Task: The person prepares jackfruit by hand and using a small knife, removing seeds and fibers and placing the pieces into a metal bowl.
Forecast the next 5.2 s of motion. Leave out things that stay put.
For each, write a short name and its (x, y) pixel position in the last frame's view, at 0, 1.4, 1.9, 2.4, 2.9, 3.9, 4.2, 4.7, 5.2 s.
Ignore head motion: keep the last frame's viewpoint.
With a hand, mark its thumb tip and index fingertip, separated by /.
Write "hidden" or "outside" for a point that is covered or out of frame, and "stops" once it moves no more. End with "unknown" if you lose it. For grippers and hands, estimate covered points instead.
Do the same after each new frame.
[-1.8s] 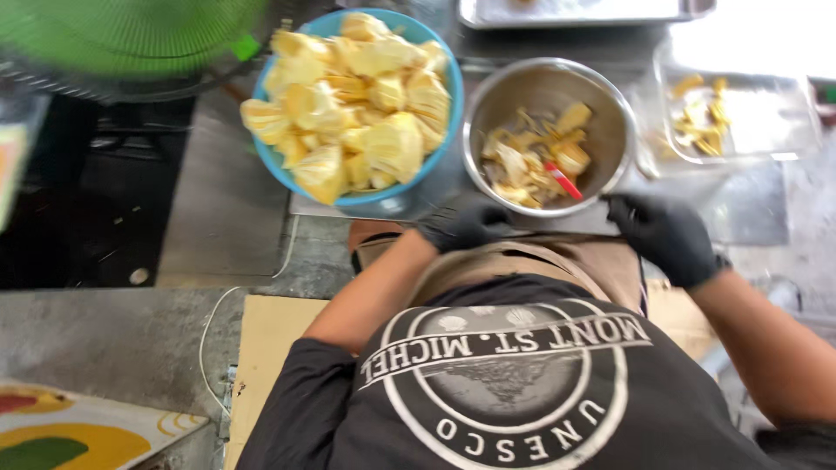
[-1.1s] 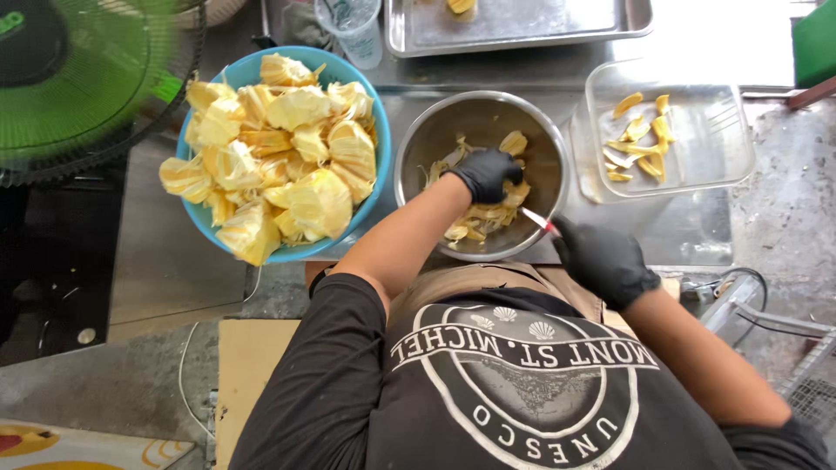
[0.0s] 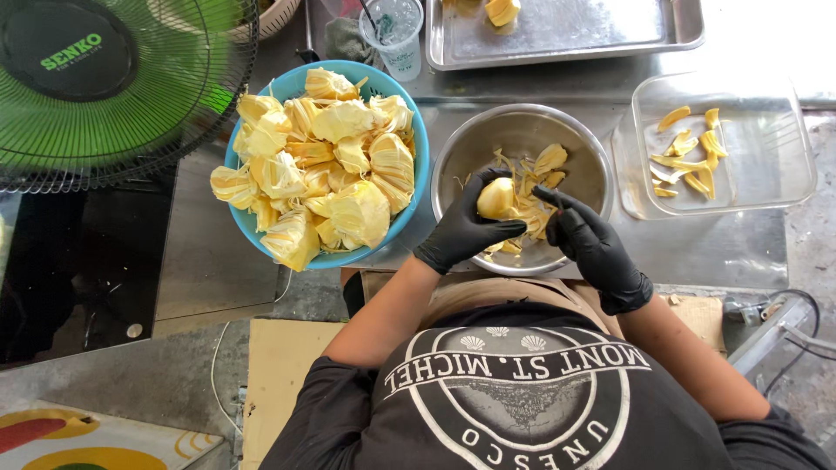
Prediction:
small red-handled knife: (554, 206) (652, 169) (562, 210) (666, 153) (558, 216) (541, 222) (536, 224) (525, 228) (574, 202)
plump yellow jackfruit pod: (495, 197) (466, 222) (493, 190) (477, 206) (504, 190) (523, 190) stops
small jackfruit slice: hidden hidden hidden hidden hidden (519, 210) (508, 202) (519, 202) (493, 195)
left hand: (518, 224)/(509, 177) (471, 219)/(490, 218) (472, 179)/(496, 178) (487, 215)/(487, 200) (502, 201)/(515, 198) (516, 226)/(510, 218) (513, 214)/(497, 188) (510, 205)/(512, 187) (478, 208)/(492, 185)
right hand: (565, 214)/(542, 195) (632, 170)/(622, 174) (533, 235)/(540, 190) (647, 144)/(622, 153) (571, 203)/(538, 192) (531, 212)/(521, 210) (544, 209)/(538, 222) (530, 213)/(510, 207) (590, 181)/(575, 200)

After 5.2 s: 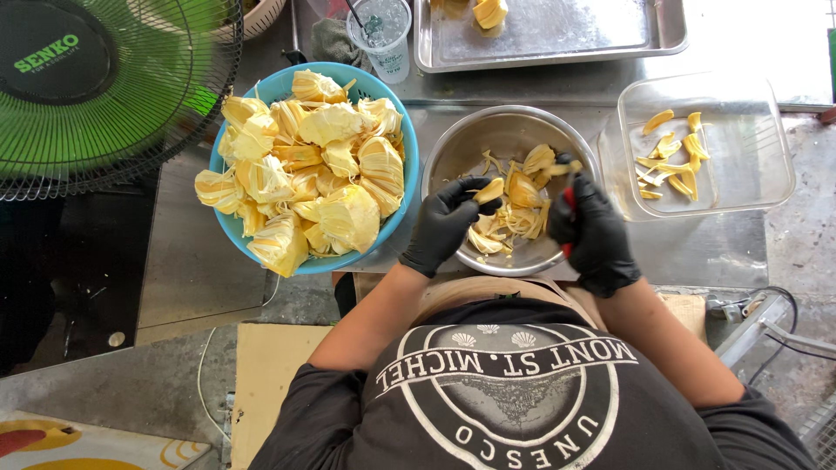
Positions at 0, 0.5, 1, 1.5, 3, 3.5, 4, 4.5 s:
small red-handled knife: (570, 198) (549, 214) (601, 177) (785, 160) (531, 215) (507, 182) (559, 195) (543, 191)
plump yellow jackfruit pod: (521, 189) (521, 189) (525, 180) (528, 175) (494, 204) (500, 212) (476, 208) (491, 208)
small jackfruit slice: (489, 191) (495, 195) (551, 170) hidden hidden hidden hidden hidden
left hand: (474, 205)/(488, 181) (472, 202)/(494, 185) (535, 181)/(537, 135) (512, 186)/(519, 167) (472, 186)/(496, 182) (474, 195)/(498, 195) (458, 196)/(480, 179) (484, 219)/(480, 160)
right hand: (585, 177)/(571, 196) (528, 219)/(529, 217) (579, 175)/(577, 165) (759, 148)/(747, 138) (523, 218)/(522, 171) (524, 205)/(514, 166) (563, 168)/(556, 187) (521, 197)/(514, 178)

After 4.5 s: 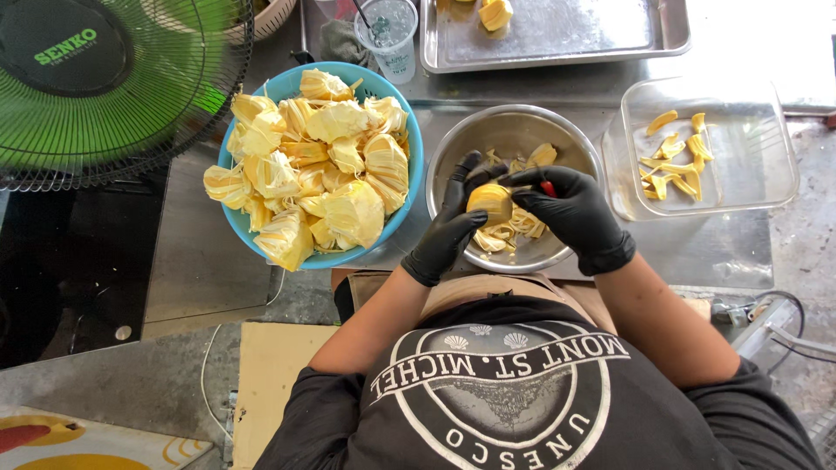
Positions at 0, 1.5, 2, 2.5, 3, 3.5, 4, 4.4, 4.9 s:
small red-handled knife: (542, 188) (536, 196) (556, 191) (505, 194) (516, 187) (544, 197) (558, 190) (564, 181) (537, 177)
plump yellow jackfruit pod: (489, 202) (486, 191) (480, 189) (483, 183) (486, 187) (492, 199) (478, 185) (477, 182) (463, 184)
left hand: (483, 215)/(479, 157) (483, 198)/(488, 166) (482, 201)/(480, 159) (490, 202)/(478, 161) (489, 203)/(481, 161) (501, 222)/(491, 173) (489, 208)/(474, 161) (489, 206)/(471, 162) (477, 204)/(456, 163)
right hand: (520, 194)/(513, 175) (510, 210)/(511, 187) (533, 195)/(537, 203) (513, 206)/(504, 167) (520, 199)/(508, 171) (518, 199)/(518, 182) (532, 187)/(535, 185) (523, 180)/(525, 171) (504, 169)/(507, 167)

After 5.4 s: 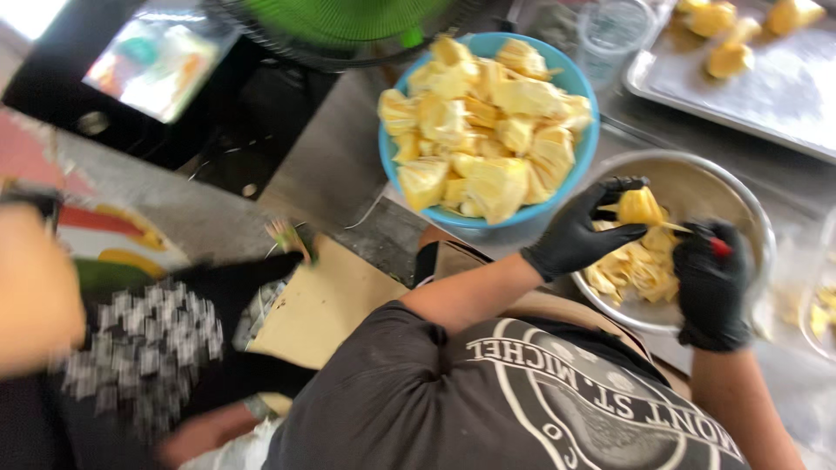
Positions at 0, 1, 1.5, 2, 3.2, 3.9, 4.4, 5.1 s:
small red-handled knife: (699, 238) (707, 230) (701, 208) (685, 196) (657, 247) (638, 211) (689, 244) (662, 238)
plump yellow jackfruit pod: (639, 208) (622, 176) (670, 181) hidden hidden hidden hidden hidden
yellow jackfruit pod: hidden hidden hidden hidden hidden (610, 204) (713, 193) (620, 203)
fibrous jackfruit chunk: (515, 134) (515, 134) (515, 134) (515, 134) (486, 118) (584, 197) (516, 134) (493, 120)
left hand: (633, 232)/(633, 188) (592, 172)/(644, 189) (616, 257)/(624, 222) (586, 295)/(587, 284) (497, 136)/(471, 121) (575, 216)/(581, 182) (515, 156)/(497, 102) (630, 219)/(635, 197)
right hand: (691, 232)/(691, 232) (663, 221)/(684, 189) (699, 187)/(684, 198) (668, 210)/(672, 196) (640, 246)/(641, 217) (594, 222)/(598, 179) (763, 190)/(719, 181) (663, 248)/(664, 217)

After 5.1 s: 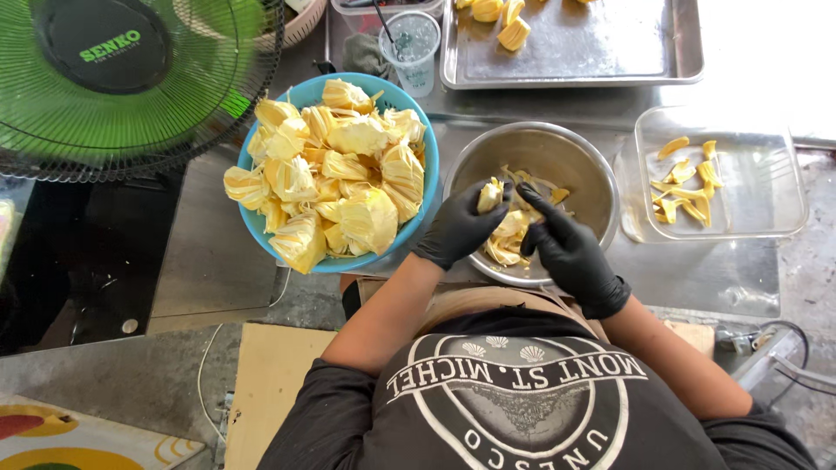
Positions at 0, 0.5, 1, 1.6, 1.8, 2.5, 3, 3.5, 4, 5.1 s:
small red-handled knife: (533, 217) (515, 212) (507, 195) (562, 185) (561, 190) (556, 208) (517, 217) (532, 208) hidden (566, 206)
yellow jackfruit pod: (491, 196) (499, 198) (513, 198) (508, 190) (522, 201) (505, 193) (516, 197) (521, 197) (541, 202) (515, 197)
left hand: (503, 208)/(502, 186) (503, 208)/(502, 181) (501, 210)/(500, 183) (508, 210)/(505, 174) (507, 222)/(504, 177) (491, 215)/(491, 187) (510, 217)/(510, 184) (508, 216)/(508, 185) (513, 228)/(512, 192) (507, 227)/(500, 185)
right hand: (536, 226)/(528, 197) (517, 226)/(513, 182) (519, 220)/(518, 173) (563, 187)/(556, 173) (546, 200)/(537, 185) (539, 211)/(550, 204) (529, 232)/(533, 187) (529, 220)/(530, 175) (537, 214)/(533, 175) (540, 215)/(546, 205)

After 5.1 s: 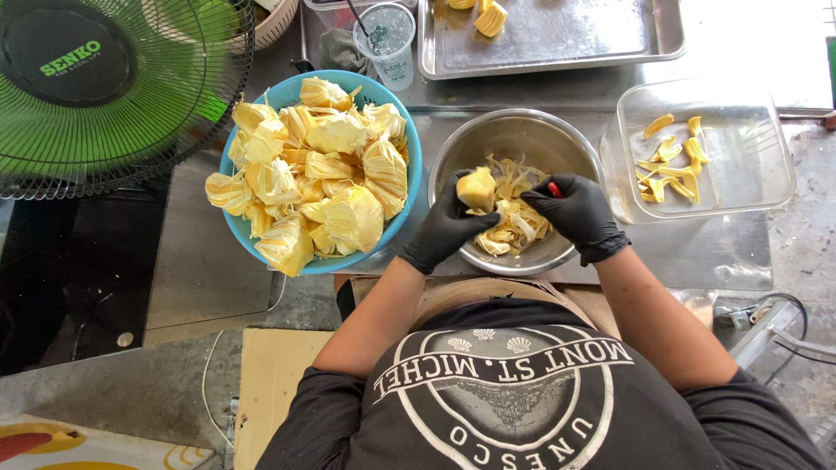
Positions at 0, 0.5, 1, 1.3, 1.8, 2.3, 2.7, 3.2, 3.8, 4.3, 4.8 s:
small red-handled knife: (551, 189) (542, 178) (559, 178) (522, 198) (571, 171) (562, 168) (595, 68) (533, 186) (551, 223) (506, 199) (508, 186)
yellow jackfruit pod: (475, 189) (474, 200) (479, 174) (481, 176) (483, 180) (506, 167) (527, 108) (559, 20) stops
fibrous jackfruit chunk: (328, 166) (328, 166) (328, 166) (328, 166) (328, 166) (328, 166) (328, 166) (331, 157) (335, 147) (477, 178) (471, 181)
left hand: (491, 215)/(481, 173) (496, 223)/(483, 186) (449, 177)/(476, 165) (465, 179)/(480, 160) (471, 185)/(483, 155) (500, 205)/(468, 138) (460, 204)/(456, 170) (320, 155)/(319, 112) (351, 167)/(326, 130) (478, 190)/(471, 168) (481, 188)/(473, 165)
right hand: (525, 201)/(531, 189) (529, 180)/(520, 184) (534, 185)/(537, 175) (504, 206)/(508, 182) (558, 167)/(559, 166) (536, 159)/(530, 162) (587, 66)/(577, 77) (518, 194)/(503, 194) (543, 203)/(518, 202) (515, 213)/(515, 159) (508, 201)/(503, 171)

